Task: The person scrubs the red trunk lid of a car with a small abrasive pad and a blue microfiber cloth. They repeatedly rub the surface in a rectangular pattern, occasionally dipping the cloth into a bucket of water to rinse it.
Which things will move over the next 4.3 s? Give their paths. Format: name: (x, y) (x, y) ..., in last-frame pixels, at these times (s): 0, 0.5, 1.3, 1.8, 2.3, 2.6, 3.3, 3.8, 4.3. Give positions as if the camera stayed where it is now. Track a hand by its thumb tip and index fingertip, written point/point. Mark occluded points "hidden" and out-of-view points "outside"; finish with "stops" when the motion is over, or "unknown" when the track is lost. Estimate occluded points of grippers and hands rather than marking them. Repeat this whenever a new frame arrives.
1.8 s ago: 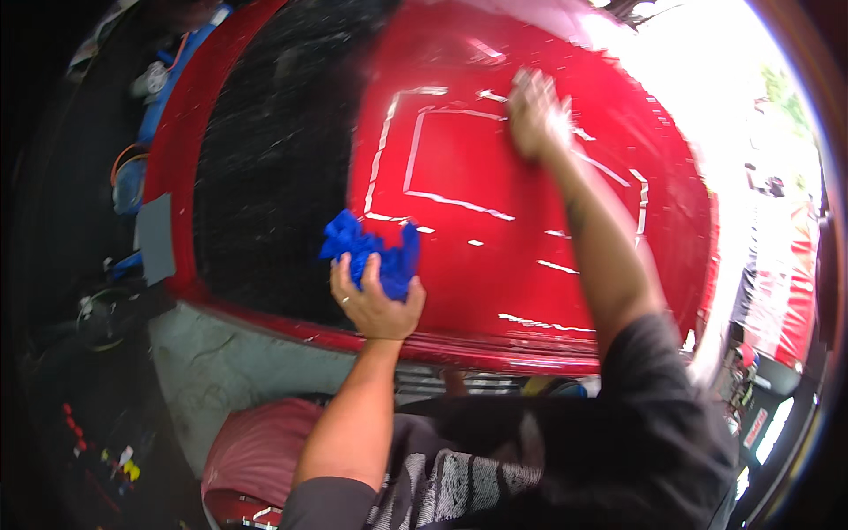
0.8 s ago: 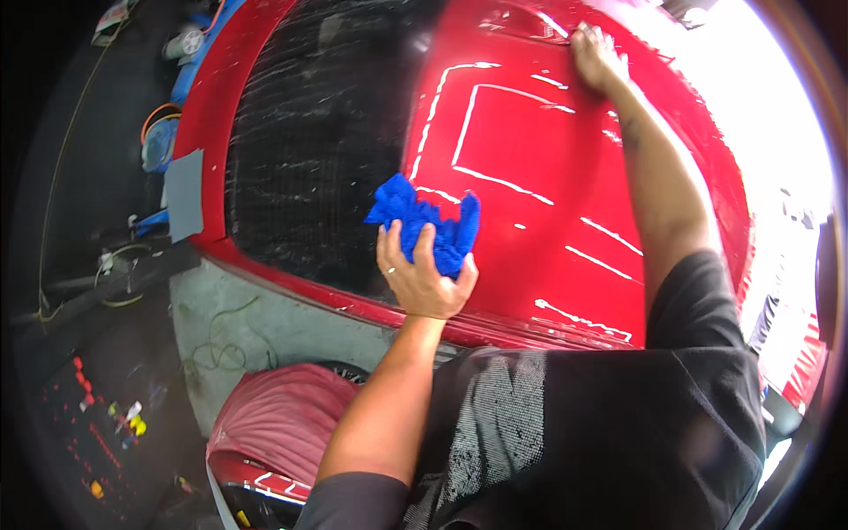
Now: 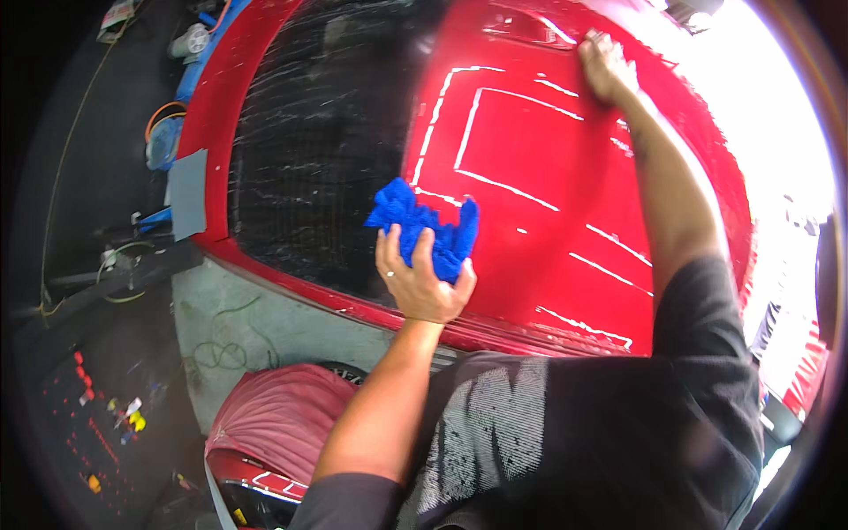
blue microfiber cloth: (424, 229) (416, 232) (416, 233) (419, 224) (436, 229) (417, 228) (426, 228) (417, 215) (481, 146)
small gray abrasive pad: (581, 206) (587, 160) (596, 159) hidden hidden hidden hidden hidden (677, 298)
left hand: (462, 259)/(426, 229) (454, 259)/(417, 230) (453, 259)/(417, 229) (458, 249)/(419, 221) (477, 257)/(445, 223) (454, 254)/(416, 225) (466, 255)/(433, 222) (448, 239)/(420, 206) (515, 168)/(495, 162)
right hand: (581, 47)/(589, 30) (572, 195)/(583, 153) (585, 187)/(594, 148) (577, 261)/(593, 220) (664, 81)/(666, 66) (621, 135)/(630, 107) (648, 88)/(654, 72) (631, 349)/(643, 317) (662, 306)/(676, 289)

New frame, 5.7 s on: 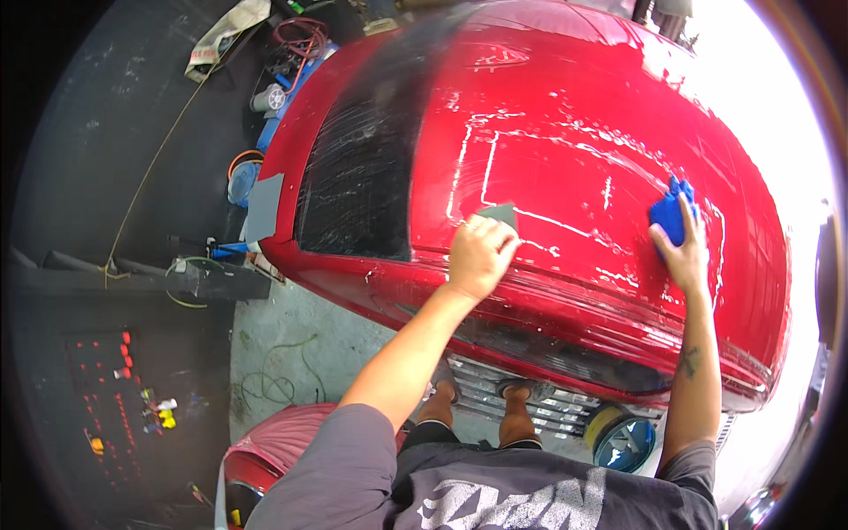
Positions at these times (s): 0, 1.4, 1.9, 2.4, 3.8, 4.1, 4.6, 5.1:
blue microfiber cloth: (674, 213) (610, 239) (610, 240) (608, 237) (596, 230) (605, 239) stops
small gray abrasive pad: (498, 220) (448, 192) (440, 232) (440, 210) hidden (448, 231) (449, 239) hidden
left hand: (517, 244)/(511, 237) (455, 216)/(454, 182) (450, 254)/(448, 217) (449, 236)/(446, 200) (457, 117)/(458, 93) (454, 254)/(457, 213) (456, 260)/(459, 220) (470, 206)/(472, 169)
right hand: (662, 228)/(691, 203) (589, 246)/(608, 245) (595, 247)/(613, 227) (588, 248)/(608, 220) (572, 243)/(592, 214) (580, 248)/(602, 223) stops

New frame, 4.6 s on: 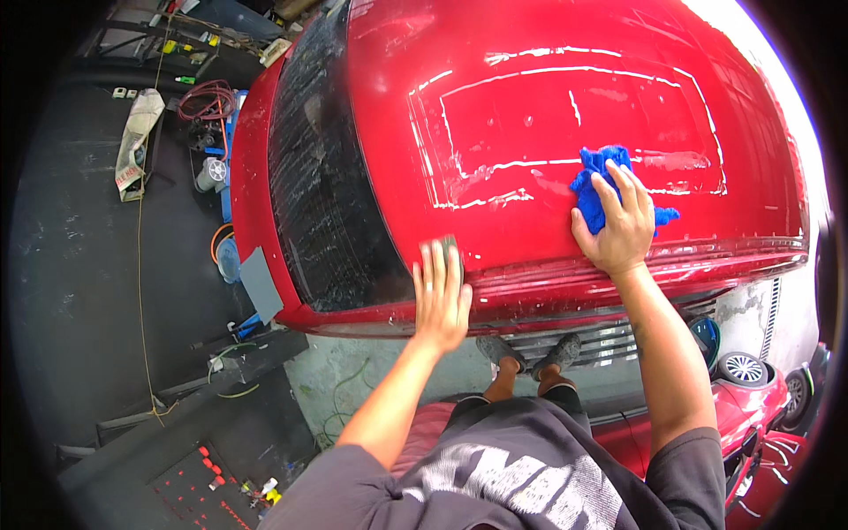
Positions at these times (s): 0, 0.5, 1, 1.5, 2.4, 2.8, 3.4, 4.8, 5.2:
blue microfiber cloth: (607, 189) (613, 190) (592, 184) (595, 186) (599, 186) (593, 186) (590, 185) (603, 189) (593, 186)
small gray abrasive pad: (445, 256) hidden hidden hidden (478, 255) hidden hidden hidden (437, 41)
left hand: (463, 272)/(445, 232) (449, 208)/(431, 168) (423, 116)/(413, 88) (398, 87)/(395, 65) (491, 262)/(482, 216) (442, 91)/(435, 62) (440, 87)/(425, 61) (498, 222)/(488, 176) (457, 69)/(444, 42)
right hand: (582, 209)/(596, 174) (582, 208)/(597, 174) (573, 208)/(588, 174) (564, 208)/(578, 173) (575, 208)/(589, 176) (566, 209)/(581, 175) (564, 211)/(579, 178) (574, 211)/(590, 180) (566, 211)/(579, 177)

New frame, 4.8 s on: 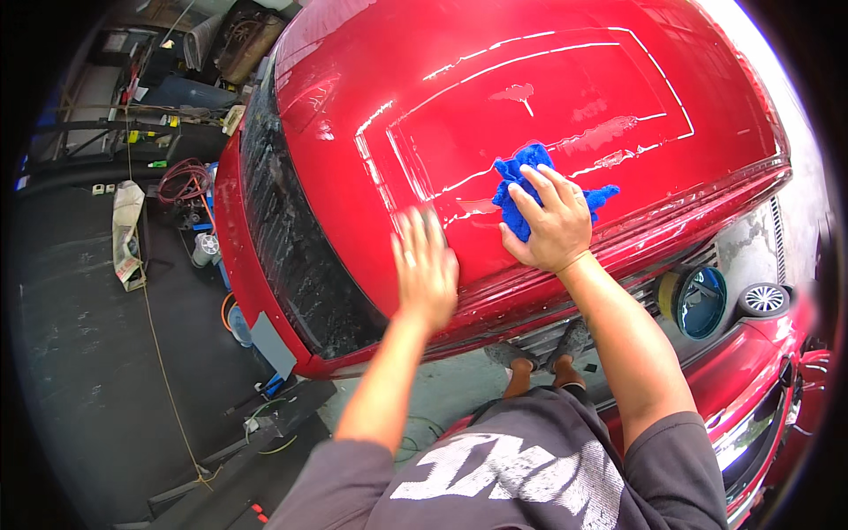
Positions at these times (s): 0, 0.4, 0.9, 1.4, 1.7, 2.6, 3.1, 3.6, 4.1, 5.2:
blue microfiber cloth: (530, 191) (518, 192) (523, 189) (588, 173) (587, 174) (621, 158) (617, 156) (623, 162) stops
small gray abrasive pad: hidden (348, 95) (438, 278) (440, 280) (442, 279) (448, 277) (365, 124) (393, 140) (366, 156) (404, 152)
left hand: (446, 249)/(425, 210) (374, 116)/(356, 92) (464, 302)/(448, 268) (465, 302)/(451, 269) unknown
right hand: (507, 221)/(513, 187) (499, 224)/(500, 189) (498, 222)/(497, 186) (583, 206)/(586, 176) (575, 218)/(587, 185) (590, 157)/(617, 139) (596, 169)/(622, 146) (599, 177)/(623, 152) stops

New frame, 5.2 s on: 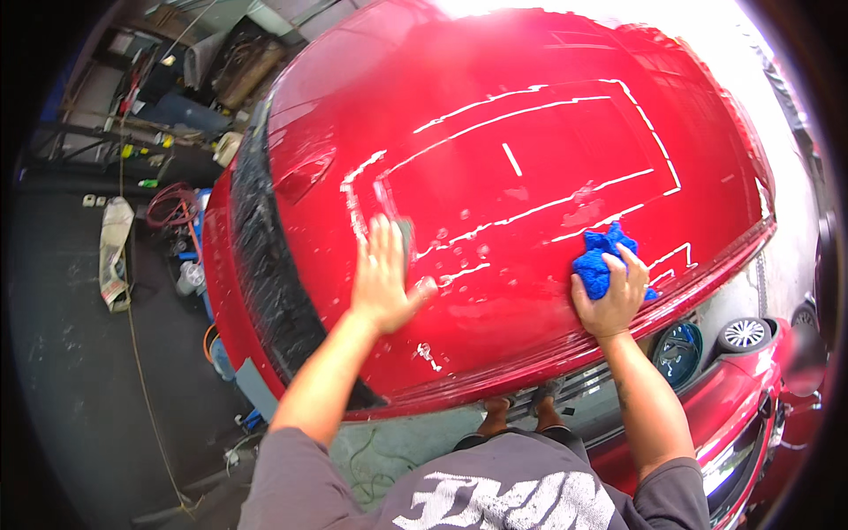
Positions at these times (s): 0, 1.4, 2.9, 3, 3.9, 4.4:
blue microfiber cloth: (606, 262) (597, 255) (594, 271) (573, 228) (582, 245) (577, 247)
small gray abrasive pad: (395, 238) (349, 225) hidden hidden hidden (367, 281)
left hand: (428, 270)/(386, 213) (387, 250)/(340, 220) (402, 233)/(390, 195) (286, 135)/(297, 109) (340, 165)/(338, 144) (371, 286)/(357, 278)
right hand: (578, 275)/(605, 255) (574, 268)/(600, 245) (556, 284)/(585, 259) (529, 250)/(558, 218) (541, 266)/(571, 235) (543, 267)/(566, 231)

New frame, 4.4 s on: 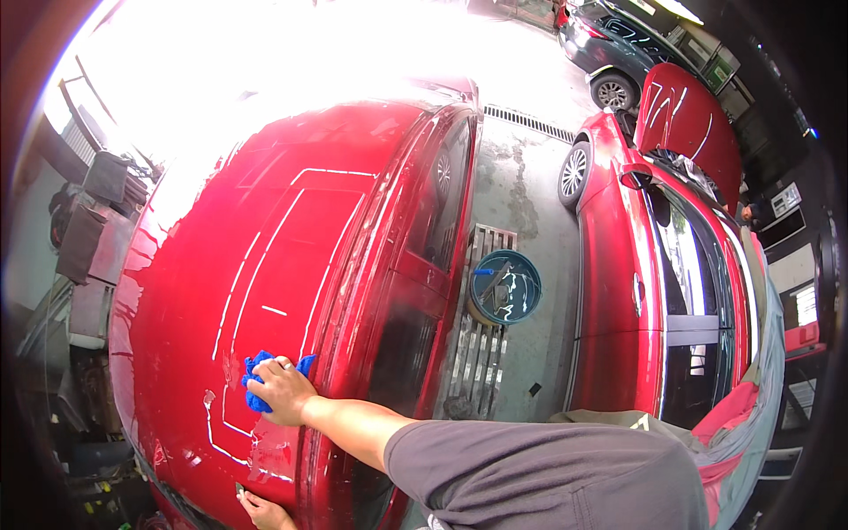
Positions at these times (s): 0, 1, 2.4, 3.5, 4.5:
blue microfiber cloth: (270, 380) (375, 459) (485, 323) (293, 310) (176, 405)
small gray abrasive pad: (242, 492) (386, 412) hidden hidden (307, 260)
left hand: (244, 493)/(239, 494) (341, 462)/(399, 447) (497, 322)/(491, 299) (327, 303)/(264, 292) (178, 393)/(152, 410)
right hand: (265, 413)/(251, 384) (385, 423)/(385, 405) (505, 318)/(510, 297) (451, 269)/(436, 256) (311, 280)/(302, 259)

